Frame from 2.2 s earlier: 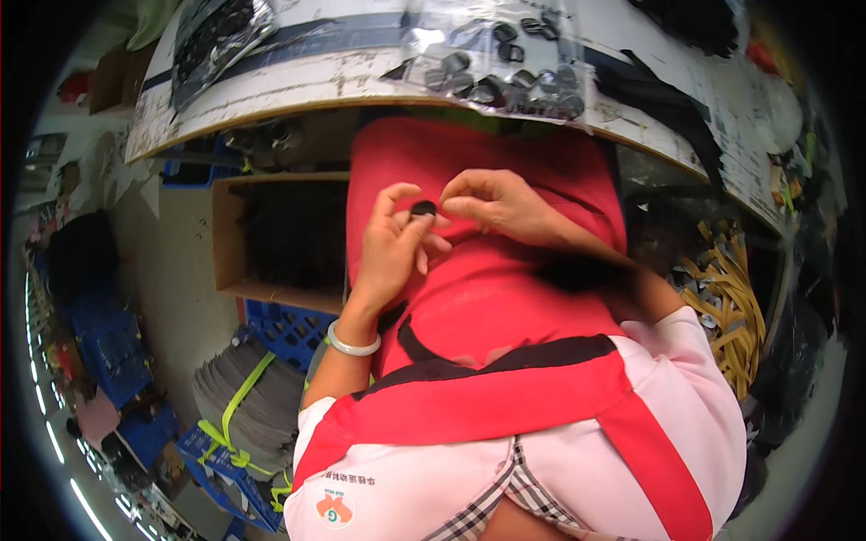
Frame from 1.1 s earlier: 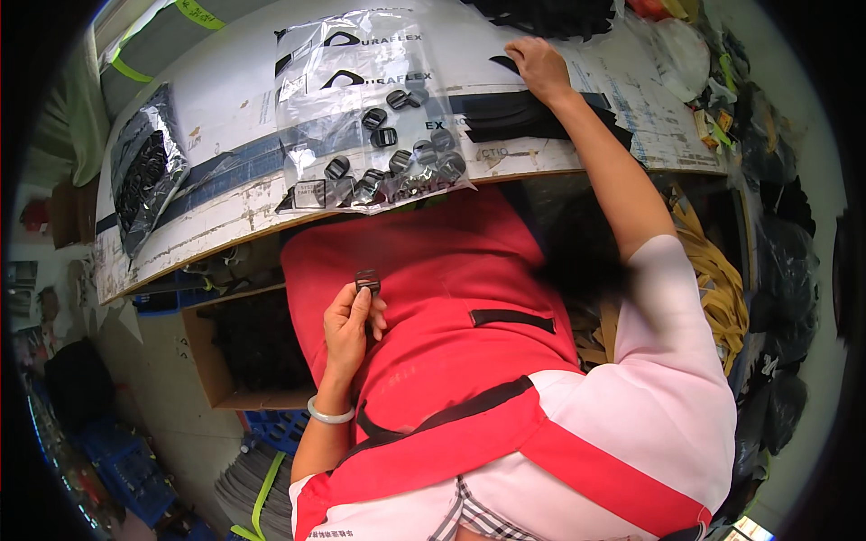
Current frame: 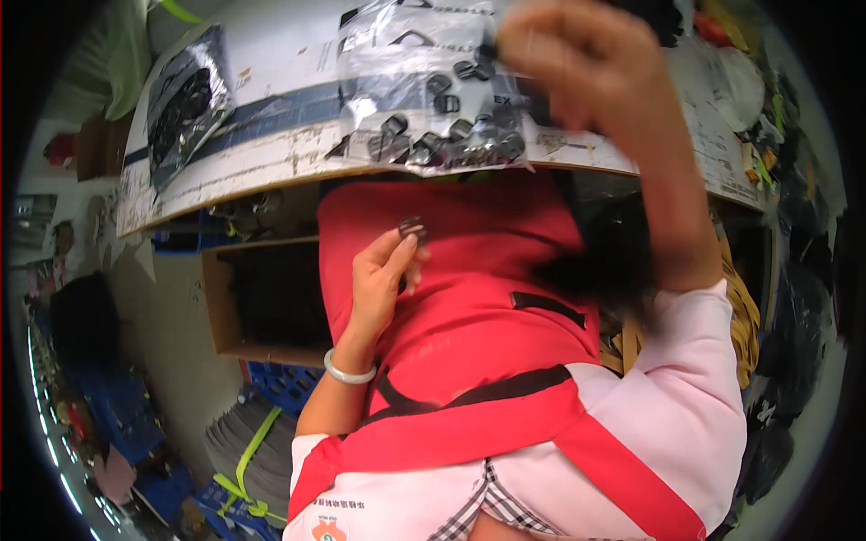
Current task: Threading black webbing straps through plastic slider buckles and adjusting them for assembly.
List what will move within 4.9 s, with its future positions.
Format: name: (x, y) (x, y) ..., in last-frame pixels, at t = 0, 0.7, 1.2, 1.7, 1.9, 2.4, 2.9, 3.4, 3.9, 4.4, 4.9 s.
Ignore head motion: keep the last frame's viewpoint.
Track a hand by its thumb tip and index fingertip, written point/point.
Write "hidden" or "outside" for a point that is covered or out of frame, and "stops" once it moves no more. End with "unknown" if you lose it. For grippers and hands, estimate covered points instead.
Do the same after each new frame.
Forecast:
black webbing strap: (535, 128) (476, 266) (442, 263) (443, 245) (426, 246) (289, 282) hidden hidden hidden hidden hidden
black plastic slider buckle: hidden hidden hidden hidden hidden (228, 362) (373, 259) (381, 257) (374, 269) (387, 260) (394, 256)
black webbing strap: hidden hidden hidden hidden hidden hidden (577, 55) (449, 271) (431, 283) (436, 274) (401, 261)
left hand: (408, 238)/(423, 234) (424, 243)/(425, 229) (406, 243)/(422, 241) (416, 242)/(420, 230) (411, 251)/(416, 237) (215, 331)/(215, 319) (364, 263)/(366, 245) (385, 259)/(387, 242) (363, 261)/(386, 244) (381, 254)/(398, 244) (383, 258)/(398, 247)
right hand: (520, 46)/(515, 66) (432, 220)/(433, 232) (428, 236)/(424, 236) (438, 237)/(440, 227) (433, 236)/(431, 238) (530, 105)/(529, 96) (571, 63)/(556, 45) (415, 251)/(417, 254) (396, 261)/(402, 277) (402, 244)/(402, 258) (406, 247)/(398, 241)

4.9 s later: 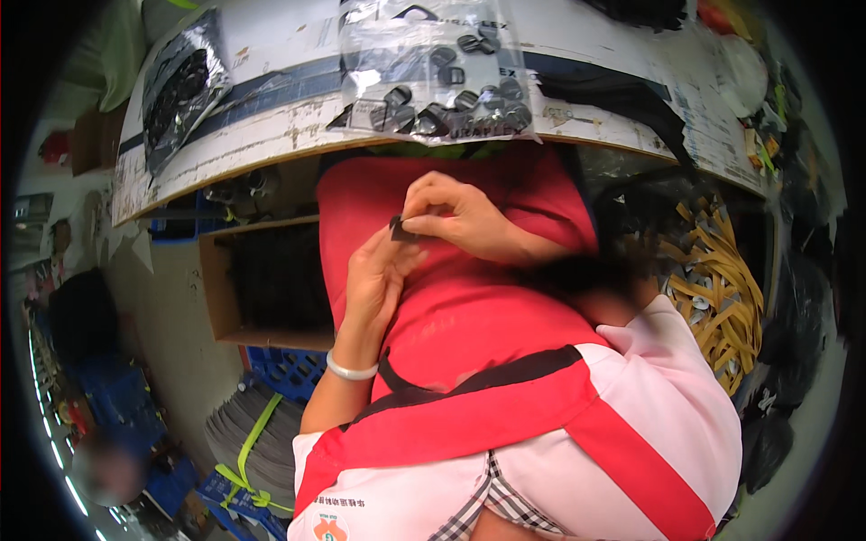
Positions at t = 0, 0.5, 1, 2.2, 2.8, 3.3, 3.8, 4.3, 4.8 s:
black plastic slider buckle: (399, 229) (408, 216) (397, 259) hidden hidden hidden hidden hidden hidden
black webbing strap: (406, 234) (423, 230) (403, 266) hidden hidden hidden hidden hidden hidden
handful of black buckles: hidden hidden hidden (473, 75) (484, 76) (447, 70) (440, 210) (449, 230) (437, 231)
left hand: (388, 231)/(403, 220) (404, 221)/(406, 207) (392, 264)/(393, 252) (363, 99)/(359, 71) (503, 91)/(504, 76) (447, 40)/(459, 45) (440, 169)/(462, 167) (446, 184)/(473, 199) (455, 199)/(458, 199)
right hand: (412, 219)/(403, 213) (424, 214)/(428, 211) (404, 241)/(410, 255) (422, 227)/(424, 231) (428, 222)/(428, 223) (451, 177)/(446, 180) (472, 189)/(472, 192) (488, 195)/(485, 198) (512, 147)/(510, 146)

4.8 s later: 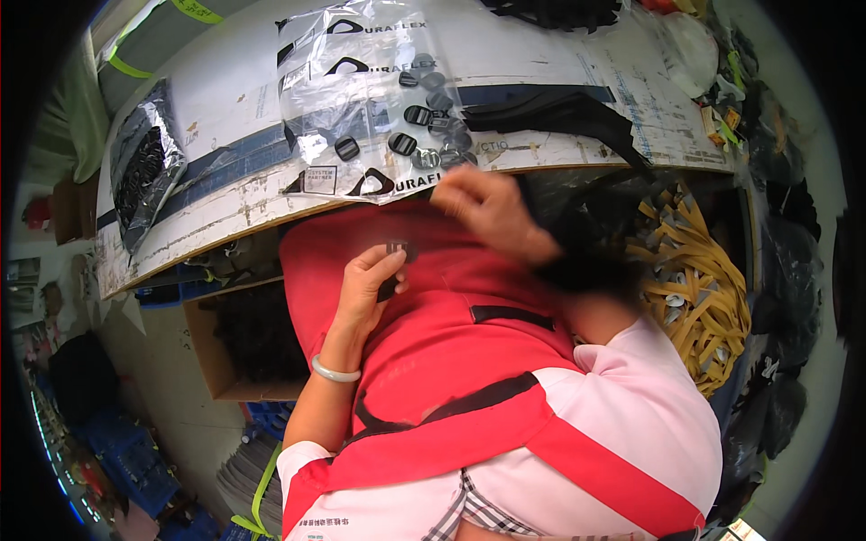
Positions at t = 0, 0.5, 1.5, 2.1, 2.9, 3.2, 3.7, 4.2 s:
handful of black buckles: (387, 285) (375, 297) (374, 278) (370, 282) (347, 286) (344, 296) (249, 379) (355, 322)
black plastic slider buckle: (401, 250) (390, 258) (390, 257) (381, 250) (375, 257) (379, 266) hidden hidden
black webbing strap: hidden (469, 83) (432, 283) (425, 281) (395, 279) (389, 281) hidden hidden
left hand: (400, 252)/(403, 251) (392, 261)/(390, 261) (389, 266)/(386, 251) (382, 266)/(364, 227) (370, 264)/(374, 255) (372, 281)/(372, 269) (225, 358)/(234, 335) (361, 287)/(372, 270)
right hand: (443, 194)/(443, 193) (483, 99)/(477, 90) (404, 253)/(408, 261) (396, 245)/(396, 252) (395, 267)/(395, 258) (390, 256)/(390, 262) (355, 299)/(354, 296) (380, 273)/(381, 282)

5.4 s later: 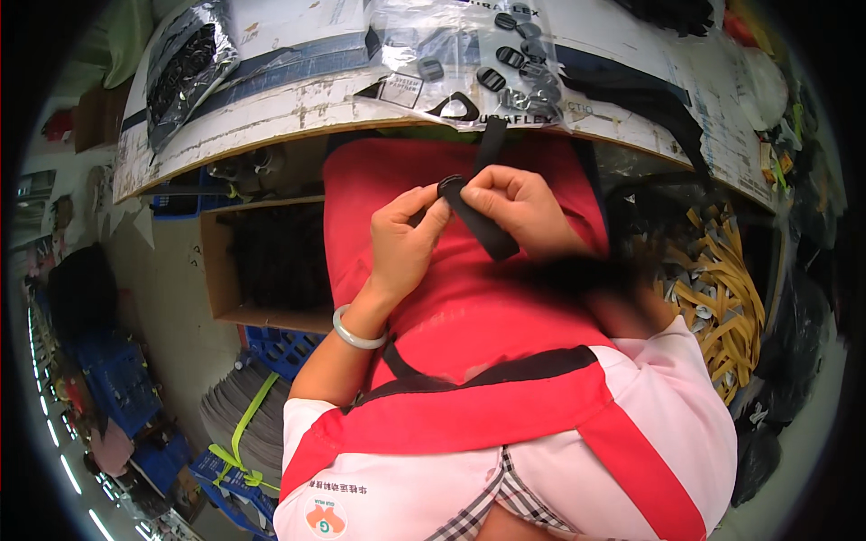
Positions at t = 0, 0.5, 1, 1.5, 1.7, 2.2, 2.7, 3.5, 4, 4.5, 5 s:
handful of black buckles: (417, 216) (418, 221) (420, 226) (404, 226) (336, 259) (239, 312) (371, 260) (414, 245) (400, 232) (406, 235) (412, 239)
black plastic slider buckle: (451, 185) (444, 192) (437, 185) (443, 194) (442, 208) hidden hidden hidden hidden hidden hidden
black webbing strap: (492, 235) (481, 224) (454, 215) (447, 213) (442, 224) hidden hidden hidden hidden hidden hidden
black plastic slider buckle: hidden hidden hidden hidden hidden hidden (381, 219) (418, 190) (424, 193) (427, 188) (427, 196)
black webbing strap: hidden hidden hidden hidden hidden (581, 80) (587, 75) (468, 238) (467, 233) (460, 228) (419, 157)
left hand: (448, 203)/(452, 188) (444, 214)/(444, 200) (430, 189)/(439, 184) (437, 204)/(437, 191) (429, 219)/(433, 209) (228, 284)/(228, 269) (378, 223)/(380, 221) (415, 202)/(433, 198) (429, 208)/(428, 192) (430, 211)/(430, 198) (416, 198)/(431, 195)
right hand: (469, 195)/(465, 205) (463, 179)/(452, 189) (461, 211)/(466, 203) (455, 191)/(461, 182) (452, 195)/(449, 209) (580, 83)/(576, 65) (581, 70)/(582, 61) (451, 212)/(449, 203) (441, 181)/(439, 192) (445, 178)/(437, 176) (456, 203)/(446, 198)

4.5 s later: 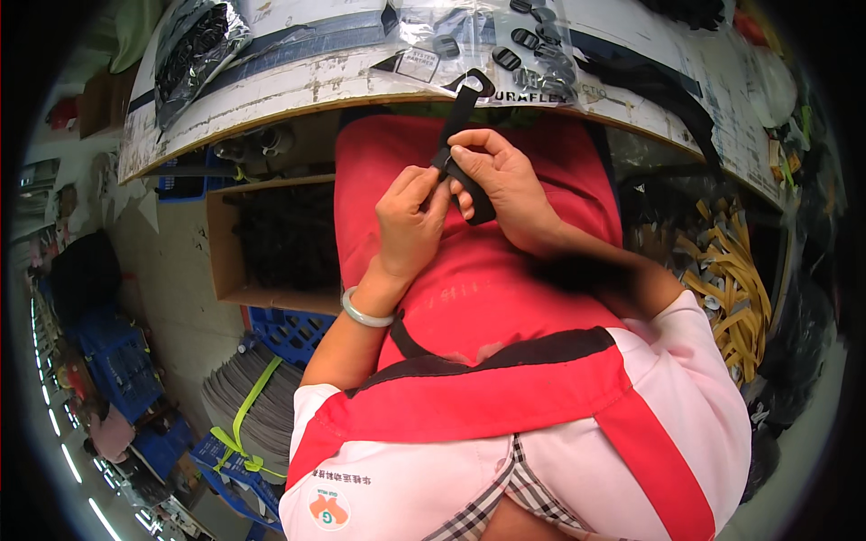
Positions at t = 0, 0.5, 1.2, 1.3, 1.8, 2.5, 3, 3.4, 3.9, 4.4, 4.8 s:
handful of black buckles: (421, 206) (427, 211) (374, 232) (365, 236) (336, 248) (401, 252) (411, 250) hidden hidden hidden hidden
black plastic slider buckle: (444, 160) (444, 166) (430, 222) (352, 256) hidden hidden hidden hidden hidden hidden hidden
black webbing strap: (476, 200) (438, 126) (433, 159) (397, 200) hidden hidden hidden hidden hidden hidden hidden
black plastic slider buckle: hidden hidden hidden hidden (326, 208) (414, 209) (421, 203) (418, 181) (425, 177) (416, 216) hidden
black webbing strap: hidden hidden hidden hidden (645, 41) (476, 230) (476, 218) (434, 190) (440, 200) (422, 206) hidden
left hand: (445, 183)/(447, 170) (432, 169)/(447, 167) (419, 215)/(430, 212) (325, 243)/(336, 238) (325, 211)/(326, 198) (396, 190)/(418, 213) (416, 194)/(426, 218) (412, 191)/(427, 191) (421, 191)/(421, 175) (403, 221)/(409, 213) (221, 270)/(225, 257)
right hand: (463, 149)/(454, 148) (474, 173)/(465, 167) (449, 176)/(452, 183) (512, 108)/(511, 112) (651, 42)/(647, 30) (432, 201)/(432, 213) (430, 196)/(431, 201) (440, 184)/(436, 180) (439, 189)/(439, 170) (438, 175)/(440, 187) (621, 66)/(618, 48)

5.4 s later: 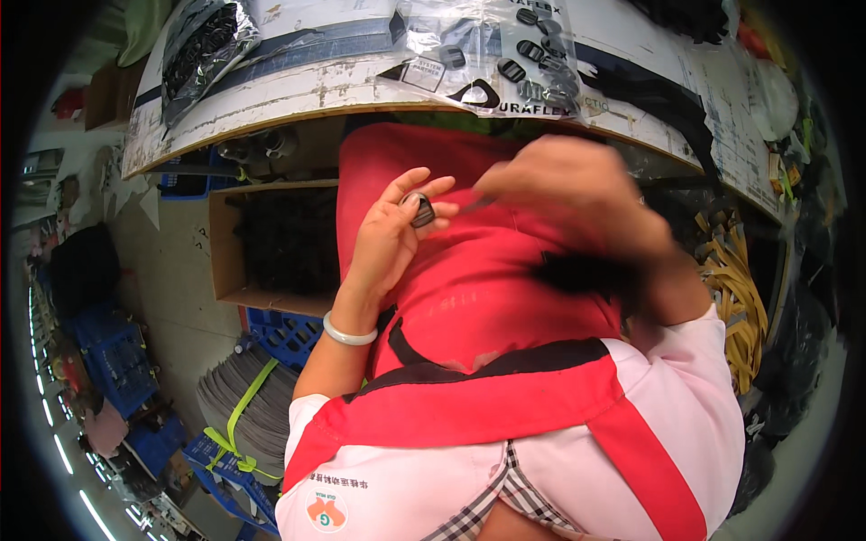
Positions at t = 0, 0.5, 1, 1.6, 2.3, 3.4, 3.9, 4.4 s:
black plastic slider buckle: (421, 210) (443, 202) (438, 183) (437, 188) (447, 188) hidden hidden hidden
black webbing strap: (480, 204) (484, 218) (490, 221) (480, 231) (451, 202) hidden hidden hidden
handful of black buckles: hidden hidden hidden hidden (536, 37) (541, 29) (555, 51) (541, 58)
left hand: (413, 195)/(427, 176) (437, 207)/(448, 204) (438, 199)/(438, 184) (428, 192)/(442, 184) (433, 202)/(437, 189) (537, 45)/(523, 13) (561, 82)/(559, 42) (543, 68)/(536, 60)
right hand: (522, 190)/(489, 174) (453, 186)/(451, 181) (460, 173)/(459, 188) (452, 191)/(447, 187) (458, 178)/(457, 180) (466, 200)/(462, 203) (471, 192)/(467, 195) (468, 194)/(466, 197)

